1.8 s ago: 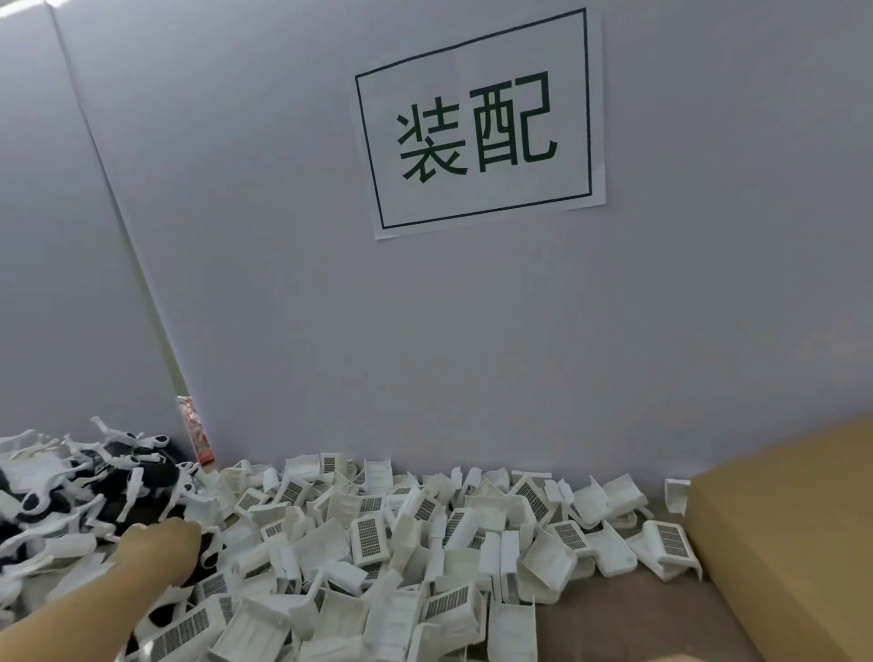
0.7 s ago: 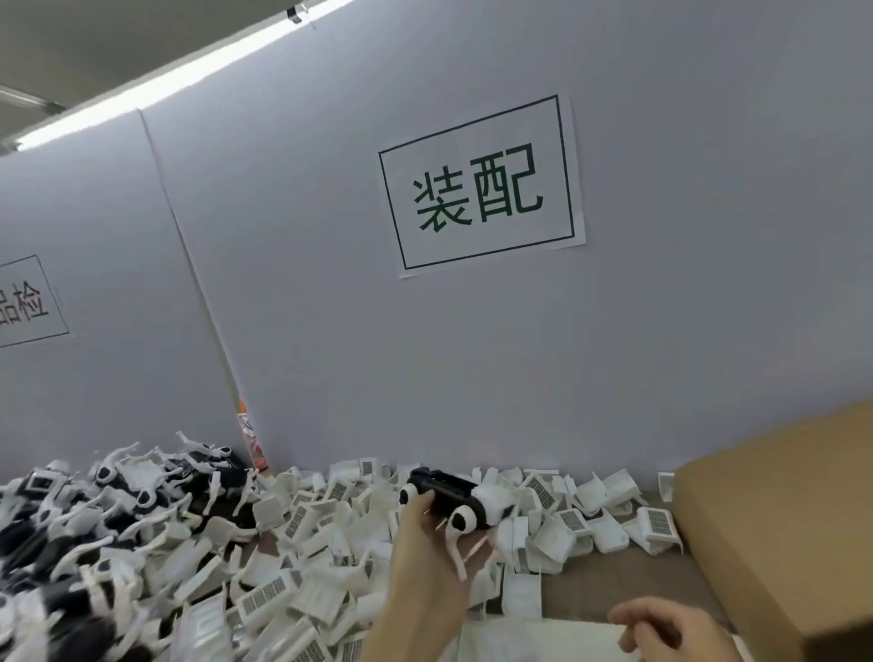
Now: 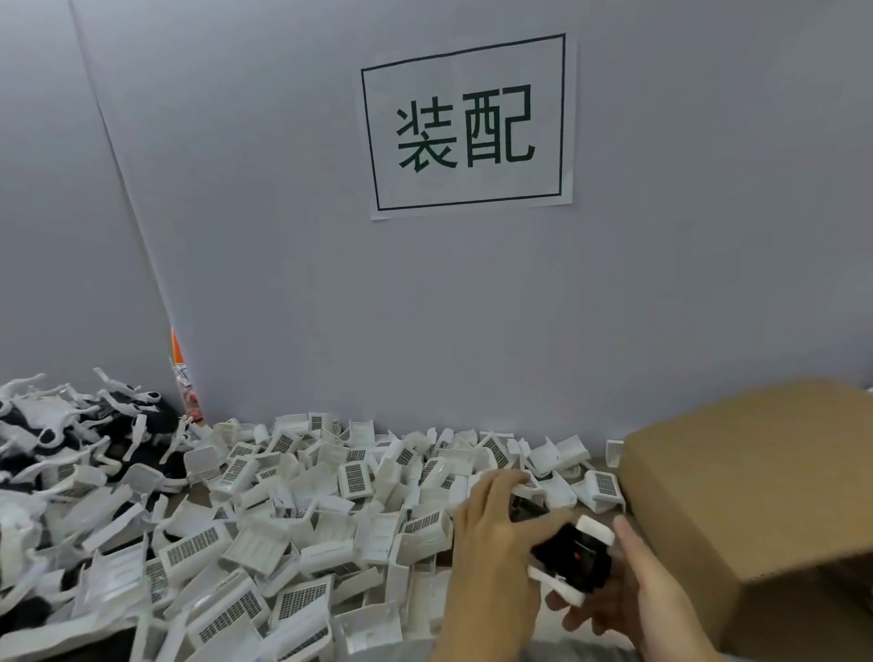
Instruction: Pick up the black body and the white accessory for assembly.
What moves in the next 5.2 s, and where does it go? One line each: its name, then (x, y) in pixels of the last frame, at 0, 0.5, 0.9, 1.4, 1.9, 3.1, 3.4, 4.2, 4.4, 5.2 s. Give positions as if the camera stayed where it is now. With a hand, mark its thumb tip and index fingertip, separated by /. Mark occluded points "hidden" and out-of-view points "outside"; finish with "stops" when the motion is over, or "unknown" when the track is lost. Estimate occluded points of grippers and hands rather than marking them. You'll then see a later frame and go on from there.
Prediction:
black robot dog body with white legs: (562, 546) (584, 508) (533, 516) (560, 529) (554, 531) (541, 521) (575, 545) (582, 546) (520, 507) (497, 509)
left hand: (530, 554)/(580, 508) (489, 536)/(529, 477) (527, 507)/(542, 508) (561, 543)/(565, 515) (553, 538)/(556, 518) (540, 544)/(553, 510) (540, 568)/(578, 539) (552, 557)/(572, 520) (499, 508)/(513, 495) (476, 499)/(508, 498)
right hand: (606, 518)/(559, 592) (596, 532)/(585, 539) (526, 587)/(539, 499) (525, 588)/(541, 521) (522, 593)/(538, 536) (521, 580)/(563, 493) (544, 557)/(580, 500) (571, 526)/(578, 517) (562, 539)/(576, 504) (530, 564)/(523, 583)

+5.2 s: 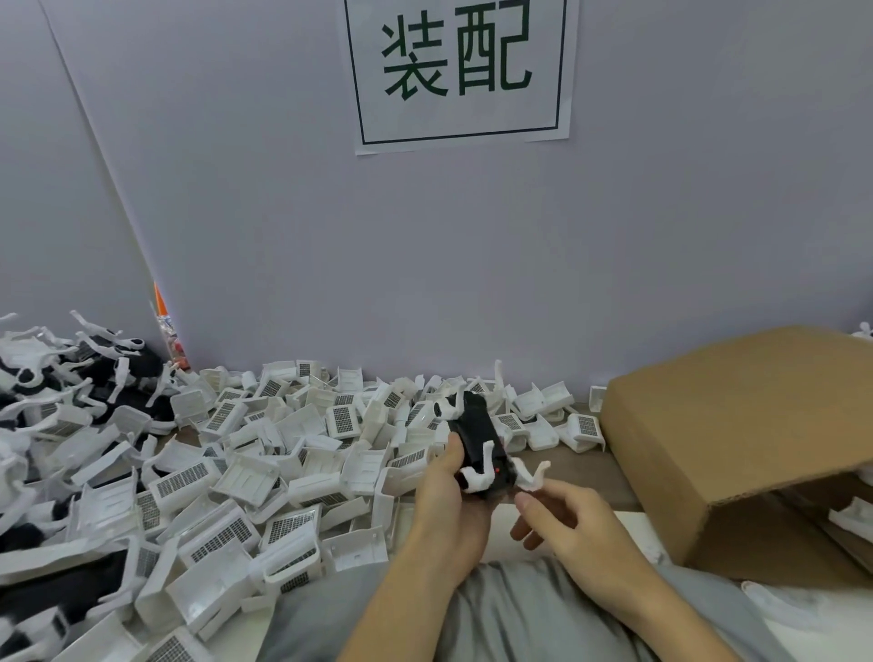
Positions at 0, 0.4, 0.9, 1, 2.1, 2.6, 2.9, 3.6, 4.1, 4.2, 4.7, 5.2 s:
black robot dog body with white legs: (480, 444) (509, 452) (521, 453) (522, 452) (528, 451) (527, 452) (522, 453) (527, 452) (475, 434) (440, 422) (437, 438) (440, 438)
left hand: (461, 435)/(492, 434) (505, 449)/(518, 439) (525, 461)/(532, 443) (524, 458)/(531, 441) (527, 465)/(534, 439) (527, 461)/(531, 442) (523, 461)/(529, 441) (526, 462)/(531, 441) (479, 423)/(479, 424) (454, 411)/(444, 410) (426, 419)/(440, 423) (429, 423)/(435, 425)
right hand: (510, 492)/(503, 508) (525, 491)/(519, 502) (536, 491)/(533, 502) (535, 490)/(529, 500) (535, 492)/(537, 507) (540, 501)/(535, 507) (526, 495)/(528, 513) (537, 497)/(530, 509) (516, 501)/(518, 480) (521, 509)/(515, 497) (466, 557)/(465, 575) (482, 549)/(484, 530)

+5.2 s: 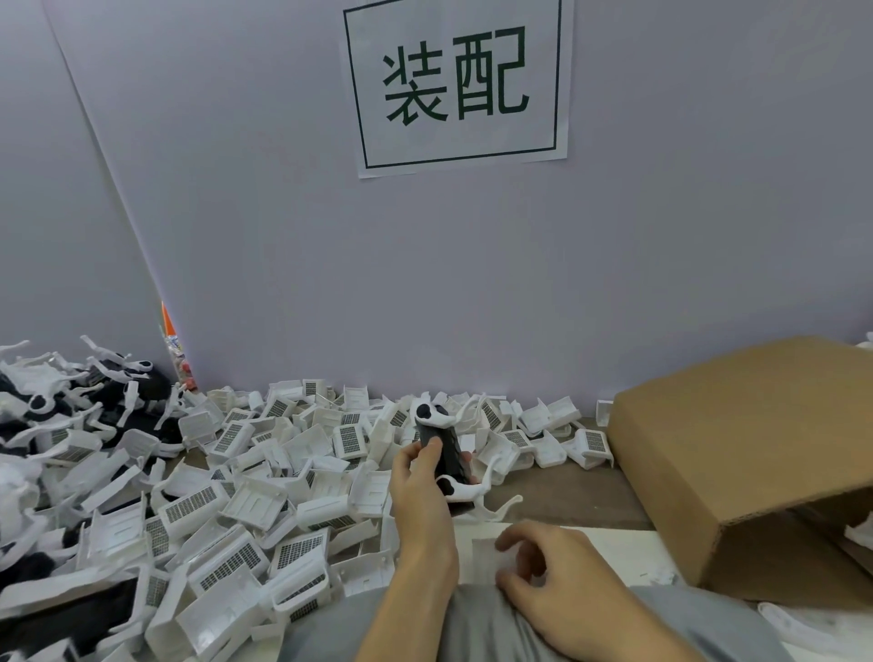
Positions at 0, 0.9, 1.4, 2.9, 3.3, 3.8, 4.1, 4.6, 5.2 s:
black robot dog body with white legs: (447, 459) (464, 461) (487, 472) (537, 485) (538, 480) (540, 494) (549, 494) (545, 501) (547, 507)
white cover with grid panel: (494, 560) (555, 525) (553, 501) (542, 490) (544, 485) (540, 488) (547, 502) (543, 508) (547, 513)
left hand: (436, 443)/(442, 445) (490, 445)/(477, 445) (527, 475)/(505, 464) (544, 484)/(541, 461) (543, 476)/(539, 456) (525, 454)/(548, 486) (540, 473)/(558, 471) (539, 474)/(556, 483) (536, 473)/(558, 496)
right hand: (492, 572)/(494, 552) (561, 522)/(549, 519) (529, 510)/(540, 474) (527, 501)/(543, 489) (530, 496)/(537, 474) (564, 471)/(533, 516) (563, 475)/(532, 491) (555, 482)/(534, 500) (554, 481)/(543, 499)

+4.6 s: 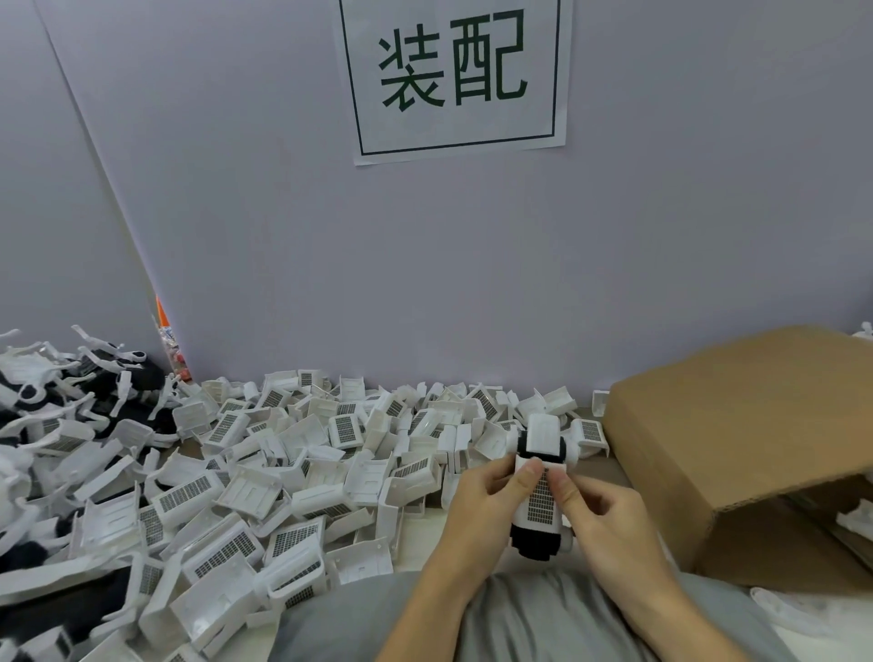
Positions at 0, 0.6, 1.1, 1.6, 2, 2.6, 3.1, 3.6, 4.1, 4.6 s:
black robot dog body with white legs: (540, 489) (542, 495) (539, 468) (519, 457) (502, 455) (567, 458) (544, 472) (506, 471) (516, 468) (539, 462)
white cover with grid panel: (539, 496) (542, 500) (539, 465) (520, 453) (500, 450) (562, 443) (545, 448) (505, 494) (513, 486) (535, 480)
left hand: (535, 462)/(552, 471) (532, 461)/(553, 484) (528, 463)/(547, 473) (529, 455)/(517, 464) (509, 451)/(495, 469) (472, 433)/(490, 468) (491, 449)/(499, 439) (455, 453)/(472, 457) (459, 445)/(472, 449) (479, 449)/(492, 443)
right hand: (551, 469)/(530, 488) (549, 469)/(538, 487) (551, 469)/(533, 477) (539, 475)/(539, 459) (496, 509)/(518, 445) (578, 460)/(575, 453) (595, 450)/(554, 455) (559, 503)/(577, 423) (540, 471)/(548, 458) (564, 475)/(562, 453)

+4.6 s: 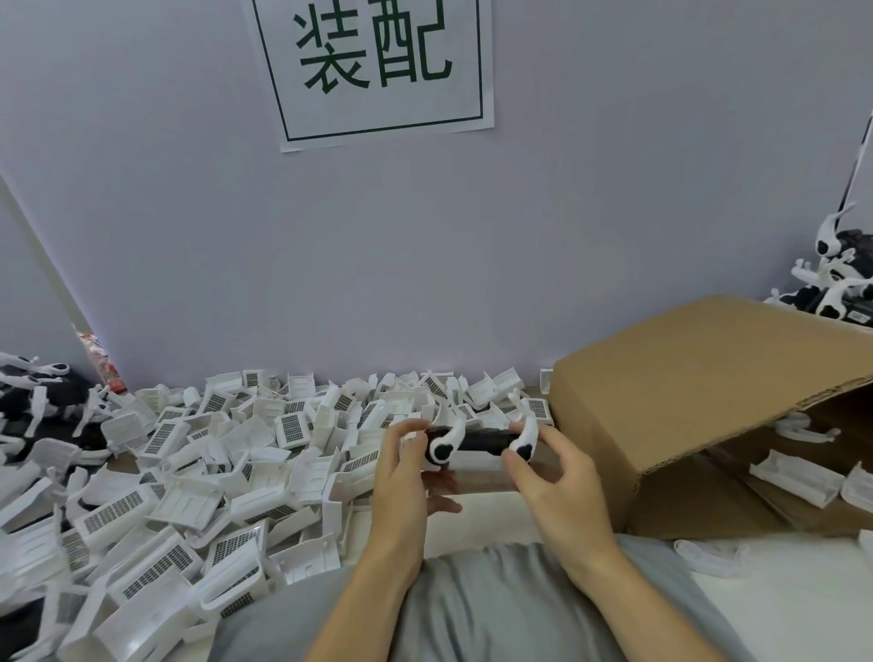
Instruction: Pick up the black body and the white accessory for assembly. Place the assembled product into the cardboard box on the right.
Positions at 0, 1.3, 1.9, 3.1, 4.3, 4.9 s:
black robot dog body with white legs: (480, 444) (503, 446) (463, 476) hidden hidden hidden
white cover with grid panel: (477, 461) (513, 427) hidden hidden hidden hidden
left hand: (422, 436)/(435, 429) (466, 442)/(468, 408) (418, 441)/(422, 414) (427, 452)/(444, 454) (9, 456)/outside outside
right hand: (504, 454)/(501, 432) (538, 441)/(515, 433) (484, 479)/(472, 478) (539, 442)/(518, 411) (523, 482)/(499, 484) (509, 484)/(477, 479)

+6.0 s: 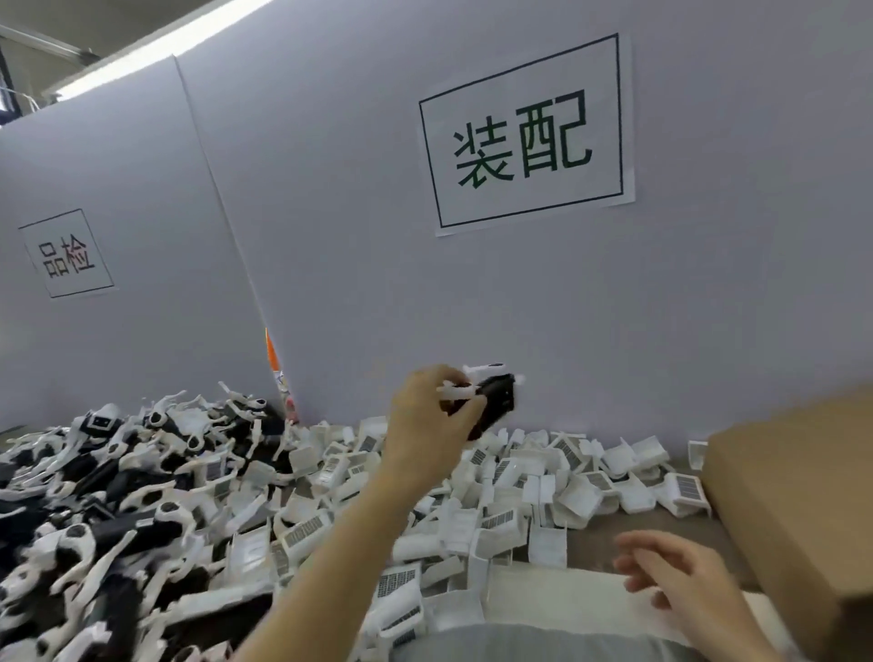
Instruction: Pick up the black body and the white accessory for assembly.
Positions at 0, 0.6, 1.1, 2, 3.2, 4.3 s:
black robot dog body with white legs: (484, 400) (644, 489) (588, 507) (620, 517) (613, 509) (596, 514)
left hand: (480, 394)/(476, 385) (629, 539)/(633, 518) (596, 491)/(603, 493) (639, 523)/(628, 506) (609, 511)/(615, 500) (575, 494)/(600, 499)
right hand: (637, 560)/(615, 554) (624, 522)/(616, 514) (591, 561)/(610, 505) (610, 579)/(596, 521) (634, 512)/(638, 487) (606, 542)/(595, 544)

